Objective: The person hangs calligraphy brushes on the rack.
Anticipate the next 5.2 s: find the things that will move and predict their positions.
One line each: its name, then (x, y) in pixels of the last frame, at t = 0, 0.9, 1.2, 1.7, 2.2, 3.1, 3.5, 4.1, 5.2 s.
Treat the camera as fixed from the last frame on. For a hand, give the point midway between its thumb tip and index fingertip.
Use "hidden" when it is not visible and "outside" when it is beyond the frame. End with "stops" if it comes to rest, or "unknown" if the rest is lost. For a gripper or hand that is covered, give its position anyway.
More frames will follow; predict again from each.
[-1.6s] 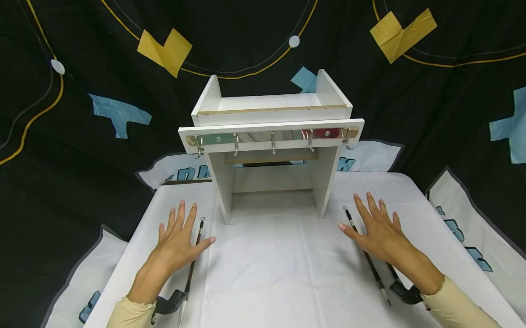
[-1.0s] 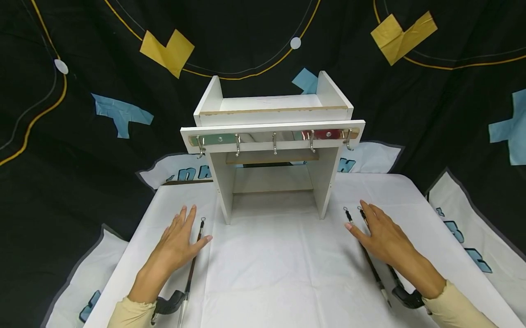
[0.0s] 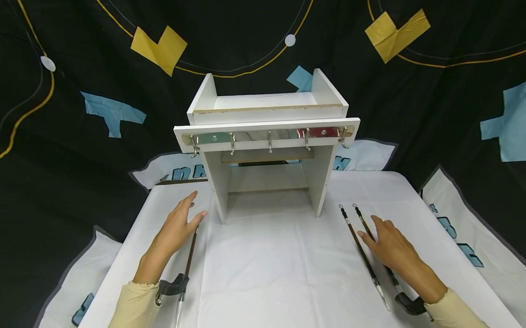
brown calligraphy brush with black cap: (380, 252) (380, 252) (380, 252) (380, 252) (380, 252) (380, 252) (379, 252) (379, 252) (386, 236)
left hand: (194, 202) (202, 190) (204, 186) (207, 183) stops
right hand: (359, 225) (366, 236) (365, 239) (366, 241) (366, 240) (365, 241) (365, 242) (367, 244) (373, 226)

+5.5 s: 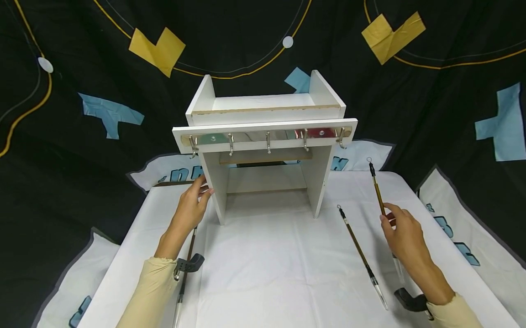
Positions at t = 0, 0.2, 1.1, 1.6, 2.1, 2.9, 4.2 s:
brown calligraphy brush with black cap: (385, 220) (382, 213) (363, 210) (339, 213) (332, 214) (323, 212) (310, 197)
right hand: (375, 211) (373, 205) (353, 205) (330, 210) (323, 210) (314, 208) (302, 200)

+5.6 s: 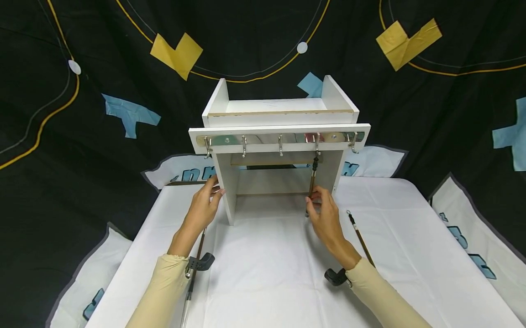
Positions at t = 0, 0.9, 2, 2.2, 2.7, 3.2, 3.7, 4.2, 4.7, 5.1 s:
right hand: (302, 194) (307, 197) (354, 213) (360, 218) (359, 234) (356, 240) (357, 241) stops

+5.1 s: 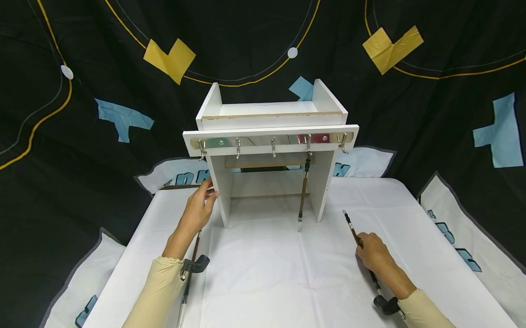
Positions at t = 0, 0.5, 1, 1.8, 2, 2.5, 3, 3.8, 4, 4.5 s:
brown calligraphy brush with white label: (367, 260) (367, 257) (371, 238) (367, 223) (365, 218) (357, 211) (336, 206) (303, 210) (298, 212) (292, 211)
right hand: (351, 242) (352, 240) (358, 225) (357, 208) (356, 206) (347, 204) (328, 201) (294, 206) (289, 205) (283, 205)

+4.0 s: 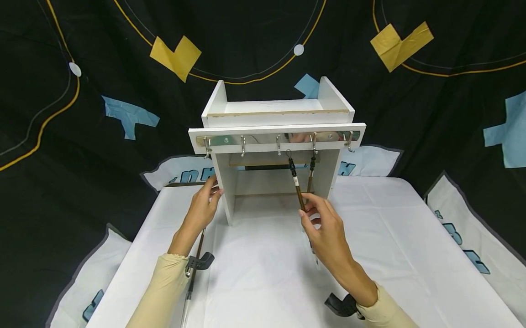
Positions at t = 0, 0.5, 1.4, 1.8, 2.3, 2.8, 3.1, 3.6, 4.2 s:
brown calligraphy brush with white label: (303, 210) (298, 210) (291, 207) (289, 205) (284, 198) (282, 195) (280, 194) stops
right hand: (294, 204) (287, 204) (282, 202) (280, 200) (276, 197) (274, 194) stops

